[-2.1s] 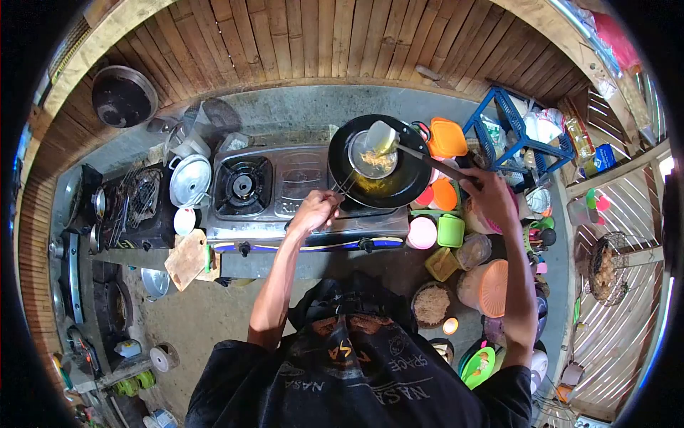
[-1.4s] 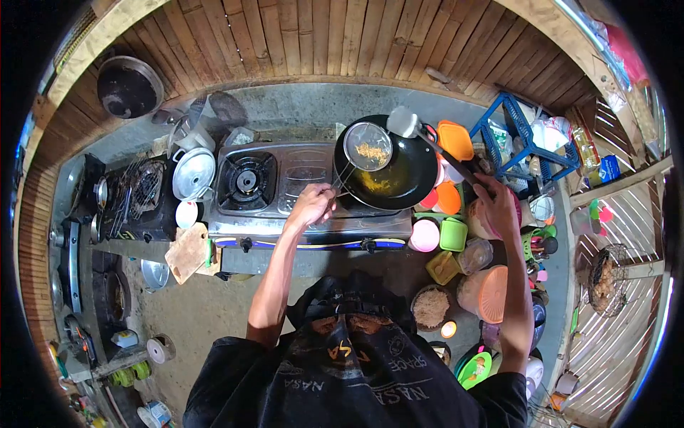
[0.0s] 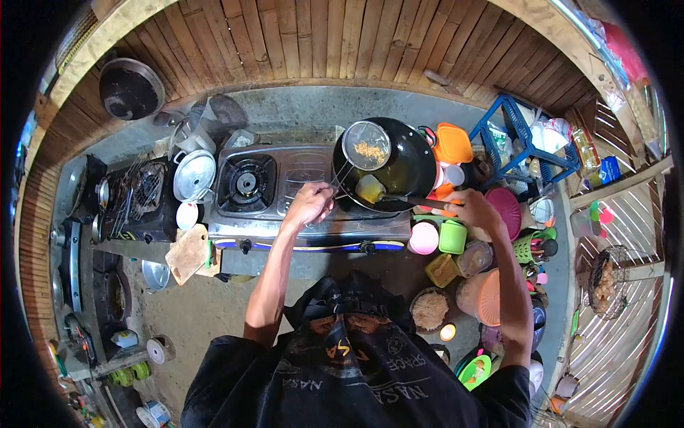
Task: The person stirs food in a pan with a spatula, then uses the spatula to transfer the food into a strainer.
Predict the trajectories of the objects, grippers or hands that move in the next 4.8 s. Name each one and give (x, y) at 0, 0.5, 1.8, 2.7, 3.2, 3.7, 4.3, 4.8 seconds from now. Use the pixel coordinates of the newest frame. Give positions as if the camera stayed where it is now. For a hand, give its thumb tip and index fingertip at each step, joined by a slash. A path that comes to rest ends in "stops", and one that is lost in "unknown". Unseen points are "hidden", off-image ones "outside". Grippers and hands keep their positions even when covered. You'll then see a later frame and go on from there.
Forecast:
metal spatula with dark handle: (401, 198) (412, 192) (424, 171) (401, 196) (403, 191) (419, 166) (415, 153) (419, 199)
right hand: (448, 207)/(448, 200) (466, 196)/(464, 195) (459, 205)/(462, 193) (448, 204)/(447, 199) (458, 195)/(454, 193) (478, 188)/(475, 179) (463, 200)/(462, 184) (471, 237)/(469, 220)

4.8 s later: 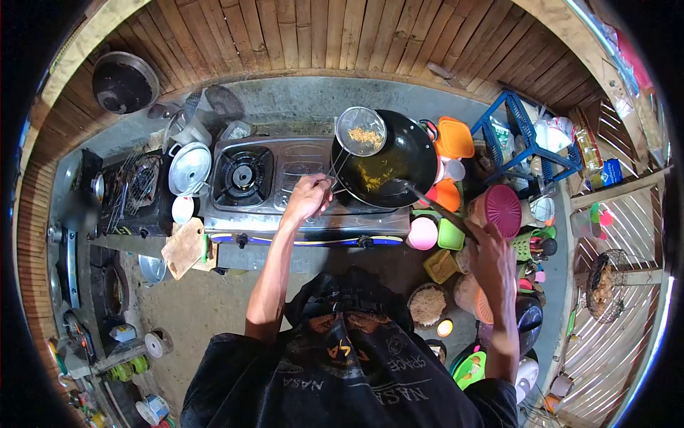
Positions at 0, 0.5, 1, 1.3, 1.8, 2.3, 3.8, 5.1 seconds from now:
metal spatula with dark handle: (421, 197) (413, 198) (405, 196) (399, 199) (397, 198) (393, 197) (414, 174) (408, 189)
right hand: (473, 238)/(471, 220) (451, 230)/(447, 213) (436, 227)/(436, 208) (426, 223)/(423, 209) (426, 225)/(425, 212) (424, 224)/(423, 210) (447, 208)/(447, 192) (425, 227)/(429, 222)

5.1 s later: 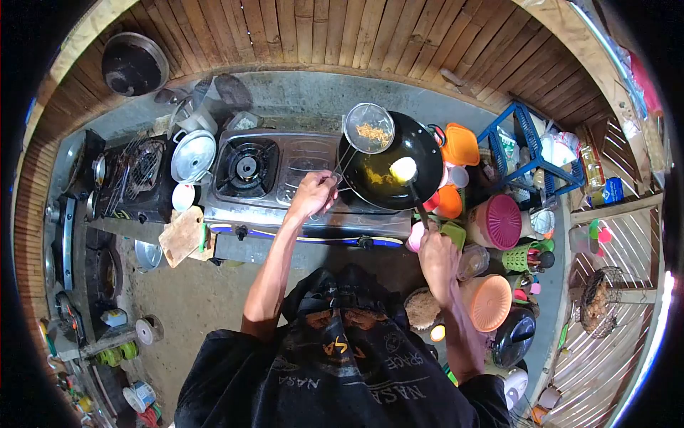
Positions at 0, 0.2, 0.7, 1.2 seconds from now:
metal spatula with dark handle: (414, 193) (407, 193) (391, 195) (389, 195)
right hand: (428, 231)/(432, 226) (417, 231)/(422, 227) (413, 224)/(416, 215) (425, 212)/(423, 205)

